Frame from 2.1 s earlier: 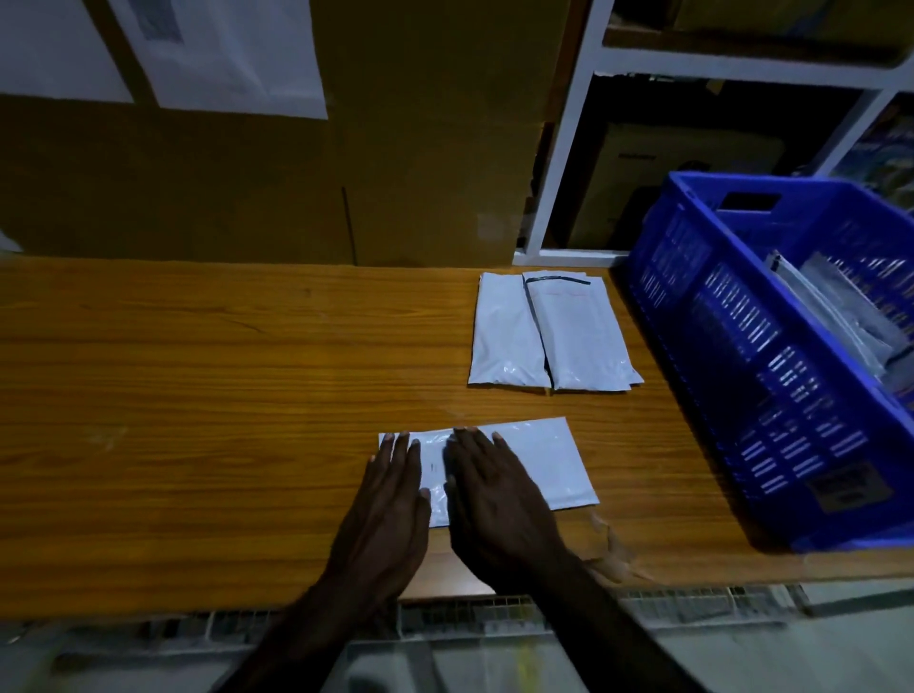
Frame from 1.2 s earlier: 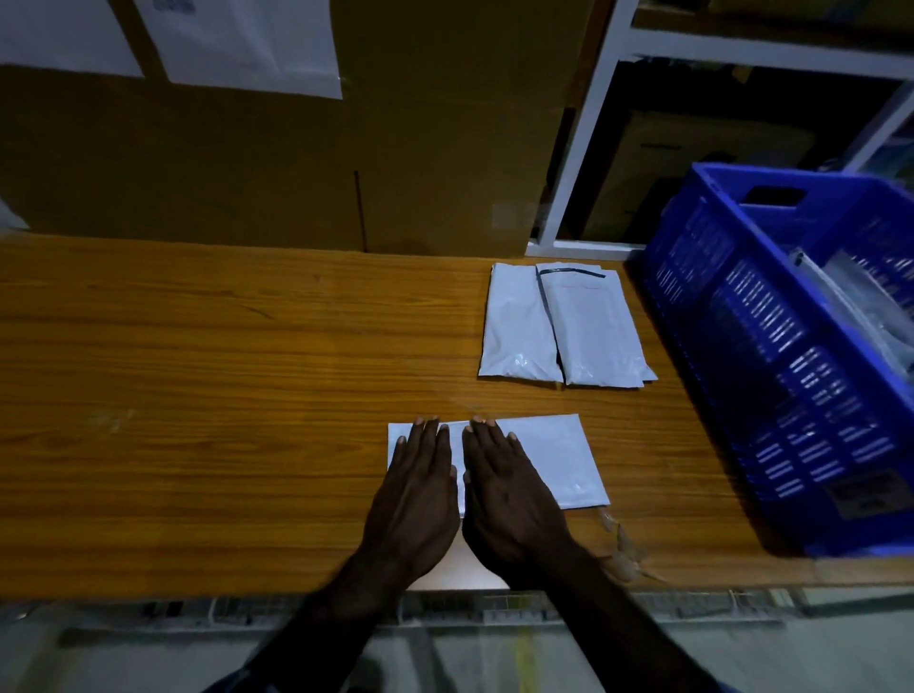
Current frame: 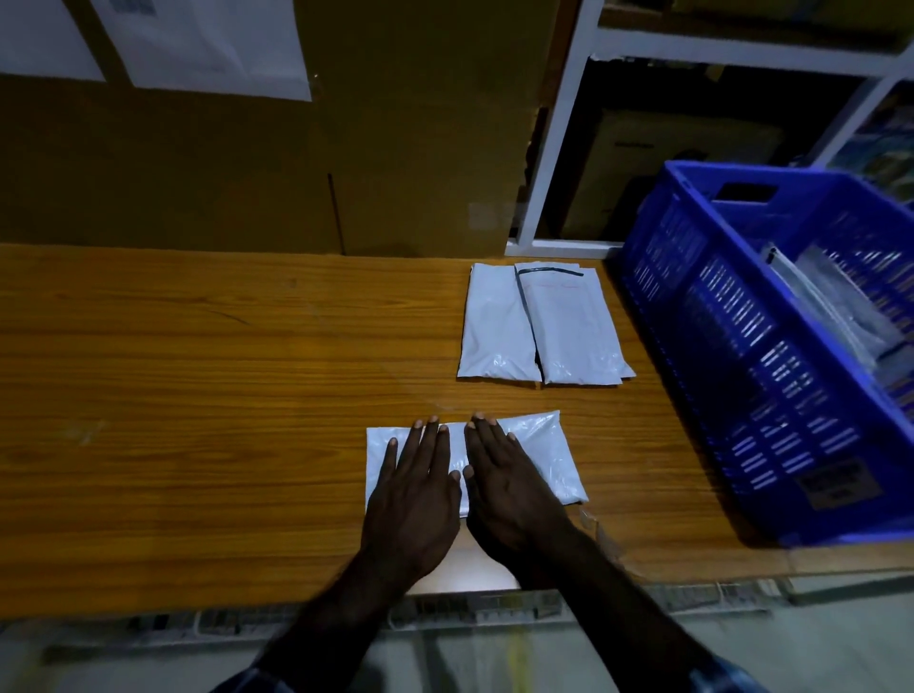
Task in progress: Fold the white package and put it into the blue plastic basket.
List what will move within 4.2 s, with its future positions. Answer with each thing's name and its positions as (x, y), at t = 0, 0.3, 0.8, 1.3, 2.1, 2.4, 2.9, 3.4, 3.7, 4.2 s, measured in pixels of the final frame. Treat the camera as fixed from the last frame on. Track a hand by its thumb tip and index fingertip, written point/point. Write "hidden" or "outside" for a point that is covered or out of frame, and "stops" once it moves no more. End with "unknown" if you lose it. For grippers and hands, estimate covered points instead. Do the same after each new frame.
left hand: (451, 473)/(439, 436) (469, 461)/(457, 422) (479, 460)/(470, 424) (500, 467)/(491, 429) (463, 464)/(456, 432) (466, 466)/(458, 429) (429, 460)/(410, 412) (448, 461)/(435, 417) (460, 456)/(447, 414) (411, 494)/(388, 429)
right hand: (467, 463)/(474, 424) (490, 468)/(494, 427) (504, 455)/(508, 422) (513, 447)/(518, 416) (482, 463)/(482, 425) (478, 460)/(478, 424) (527, 447)/(541, 403) (516, 451)/(522, 408) (492, 454)/(498, 412) (539, 487)/(547, 430)

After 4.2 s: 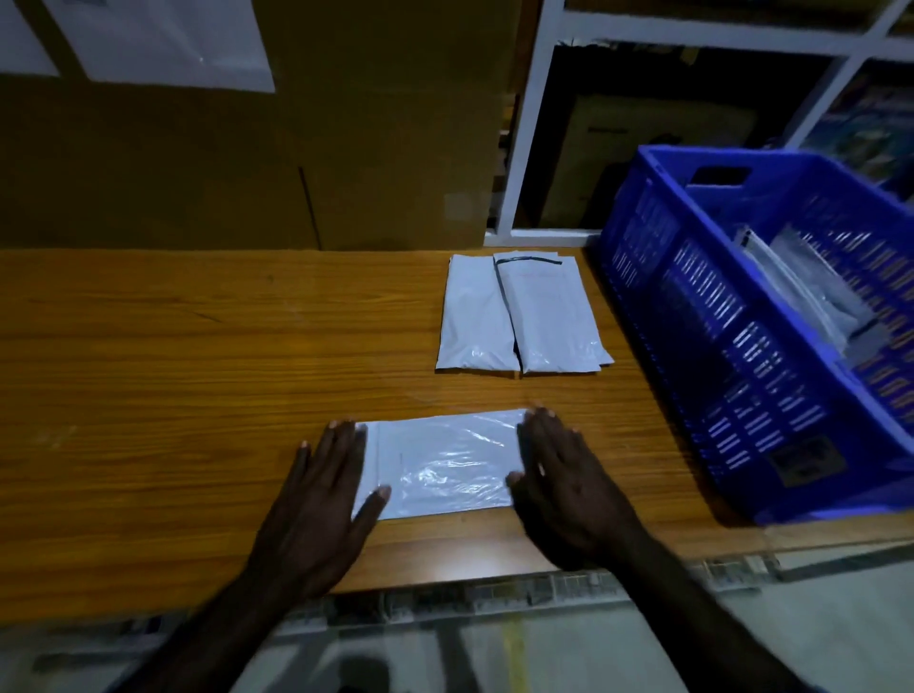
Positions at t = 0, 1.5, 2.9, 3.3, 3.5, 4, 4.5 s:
white plastic mailer package: (450, 463) (586, 301) outside (878, 253) (858, 272) (822, 304) (825, 301)
left hand: (388, 487)/(365, 423) (434, 288)/(488, 261) (841, 173)/(876, 173) (814, 213)/(843, 218) (802, 226)/(829, 237) (790, 249)/(802, 262) (779, 261)/(778, 269)
right hand: (516, 475)/(525, 419) (688, 362)/(659, 313) outside outside (895, 316)/(894, 271) (835, 319)/(821, 303) (814, 326)/(820, 327)

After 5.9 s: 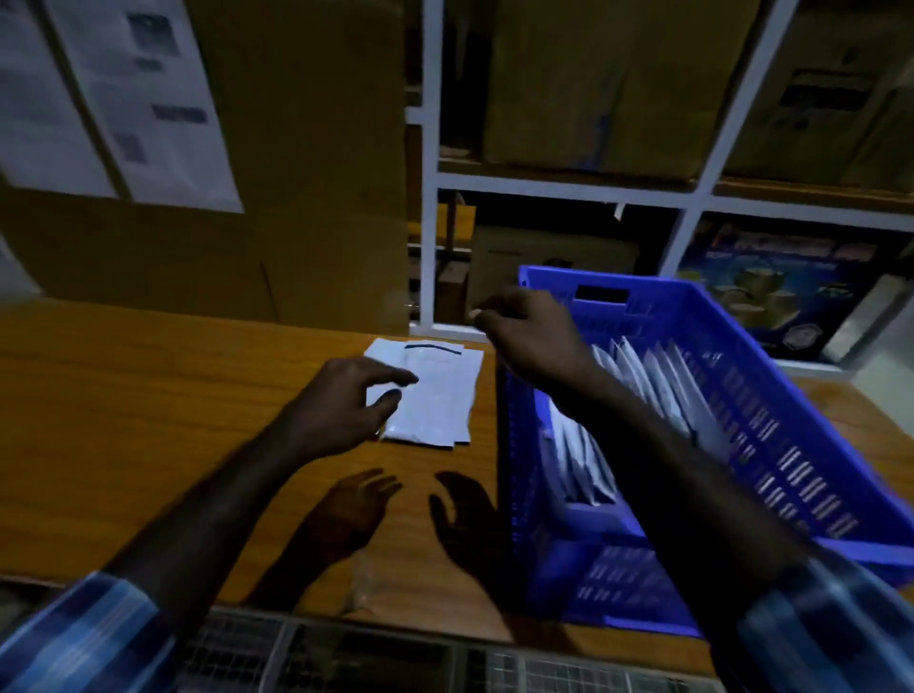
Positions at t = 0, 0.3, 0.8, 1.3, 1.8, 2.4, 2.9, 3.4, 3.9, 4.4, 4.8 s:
white plastic mailer package: (383, 363) (383, 363) (353, 377) (370, 379) (310, 364) (299, 498) stops
left hand: (396, 396)/(415, 380) (285, 463)/(300, 440) (252, 460)/(251, 427) (261, 470)/(256, 444) (236, 441)/(241, 414) (245, 484)/(260, 452) (229, 502)/(249, 466) (230, 503)/(252, 473) (236, 493)/(260, 459) (254, 491)/(278, 467) (257, 495)/(282, 468)
right hand: (475, 314)/(475, 327) (360, 360)/(363, 369) (334, 388)/(365, 391) (341, 398)/(370, 386) (321, 391)/(324, 375) (288, 505)/(302, 485) (248, 510)/(268, 476) (248, 513)/(273, 478) (249, 494)/(277, 465) (267, 527)/(305, 474) (270, 499)/(296, 468)

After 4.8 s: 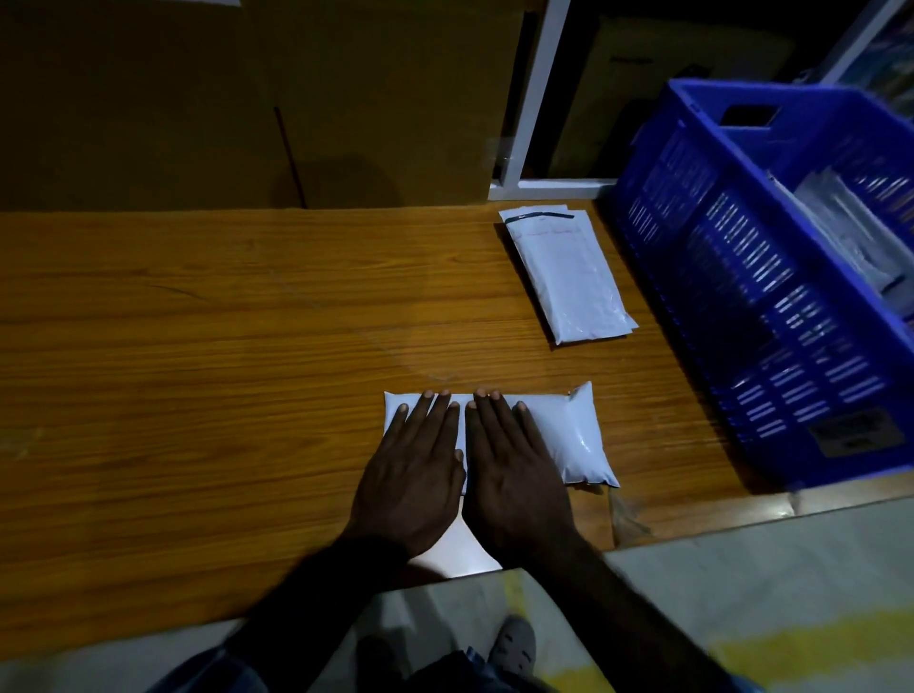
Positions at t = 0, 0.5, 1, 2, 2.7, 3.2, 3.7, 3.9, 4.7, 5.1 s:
left hand: (453, 449)/(450, 406) (472, 441)/(466, 406) (472, 439)/(468, 399) (499, 440)/(491, 406) (532, 428)/(522, 400) (494, 433)/(481, 403) (487, 430)/(476, 390) (455, 435)/(452, 397) (474, 432)/(462, 388) (478, 435)/(464, 385)
right hand: (471, 449)/(478, 405) (483, 447)/(498, 399) (491, 445)/(498, 398) (525, 438)/(522, 402) (552, 430)/(564, 389) (524, 424)/(530, 391) (517, 427)/(529, 390) (482, 434)/(488, 397) (506, 423)/(518, 387) (514, 422)/(527, 375)

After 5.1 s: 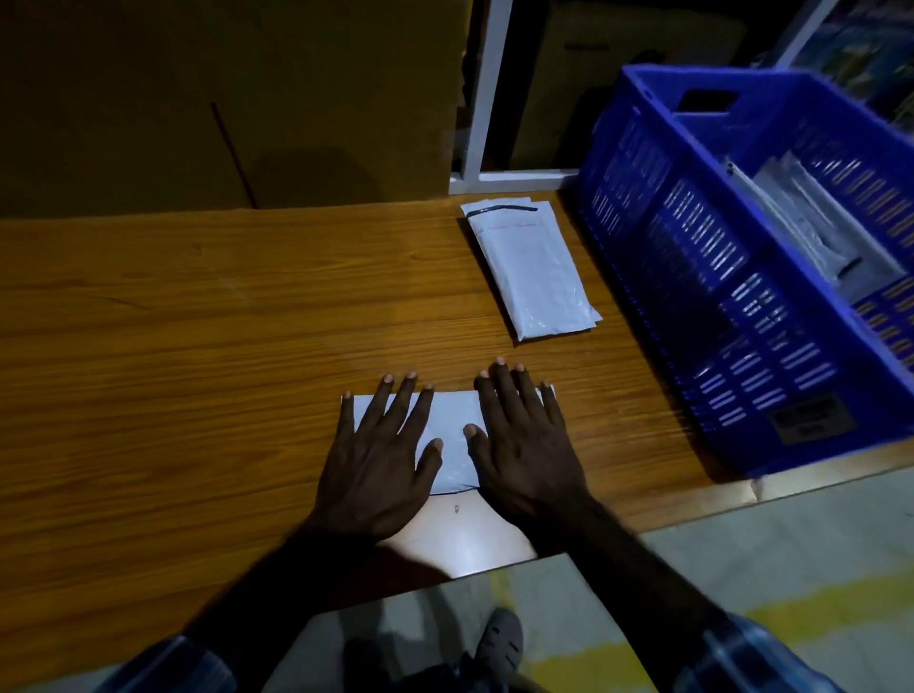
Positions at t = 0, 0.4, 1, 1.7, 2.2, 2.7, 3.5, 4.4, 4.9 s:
white plastic mailer package: (454, 442) (455, 442) (449, 445) (448, 445) (452, 446) (444, 445) (430, 402) (444, 440) (445, 439)
left hand: (438, 438)/(425, 387) (440, 434)/(432, 388) (390, 443)/(379, 397) (417, 444)/(405, 400) (436, 443)/(429, 406) (365, 444)/(345, 386) (370, 410)/(362, 379) (361, 457)/(359, 397) (371, 456)/(361, 404)
right hand: (474, 424)/(488, 374) (476, 424)/(479, 382) (494, 431)/(502, 383) (477, 435)/(492, 386) (460, 440)/(462, 405) (523, 424)/(550, 380) (514, 404)/(512, 378) (400, 467)/(389, 403) (399, 456)/(397, 394)

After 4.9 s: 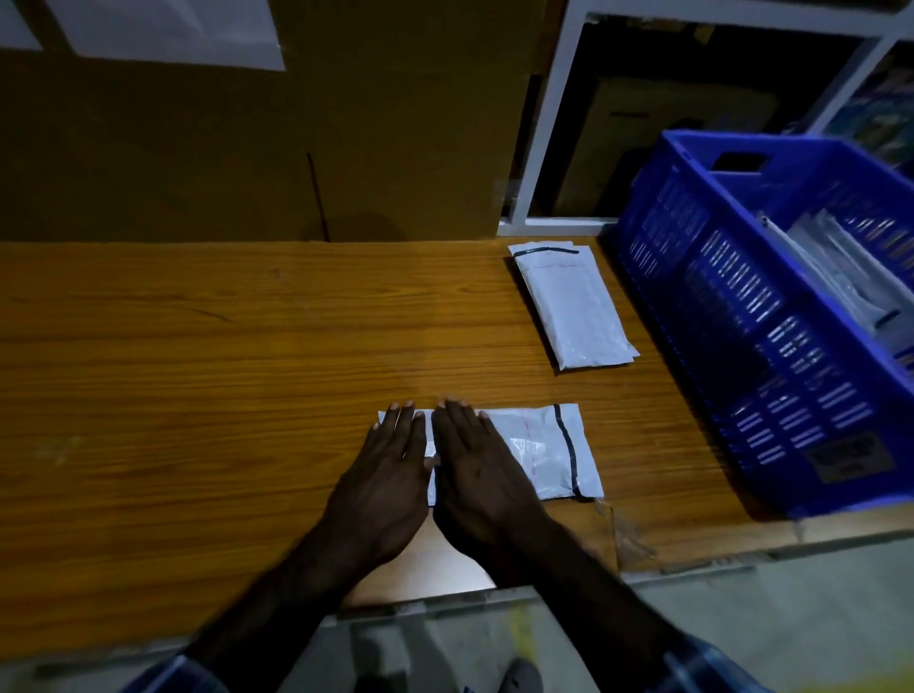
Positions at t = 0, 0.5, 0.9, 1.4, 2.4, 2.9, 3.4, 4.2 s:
left hand: (422, 465)/(414, 417) (439, 457)/(435, 414) (467, 450)/(458, 419) (470, 458)/(462, 419) (531, 447)/(525, 413) (490, 439)/(481, 401) (479, 451)/(471, 413) (480, 456)/(475, 416)
right hand: (447, 467)/(448, 410) (466, 456)/(469, 412) (501, 449)/(500, 418) (498, 454)/(497, 425) (553, 439)/(561, 407) (531, 438)/(534, 406) (494, 451)/(495, 412) (496, 456)/(498, 419)

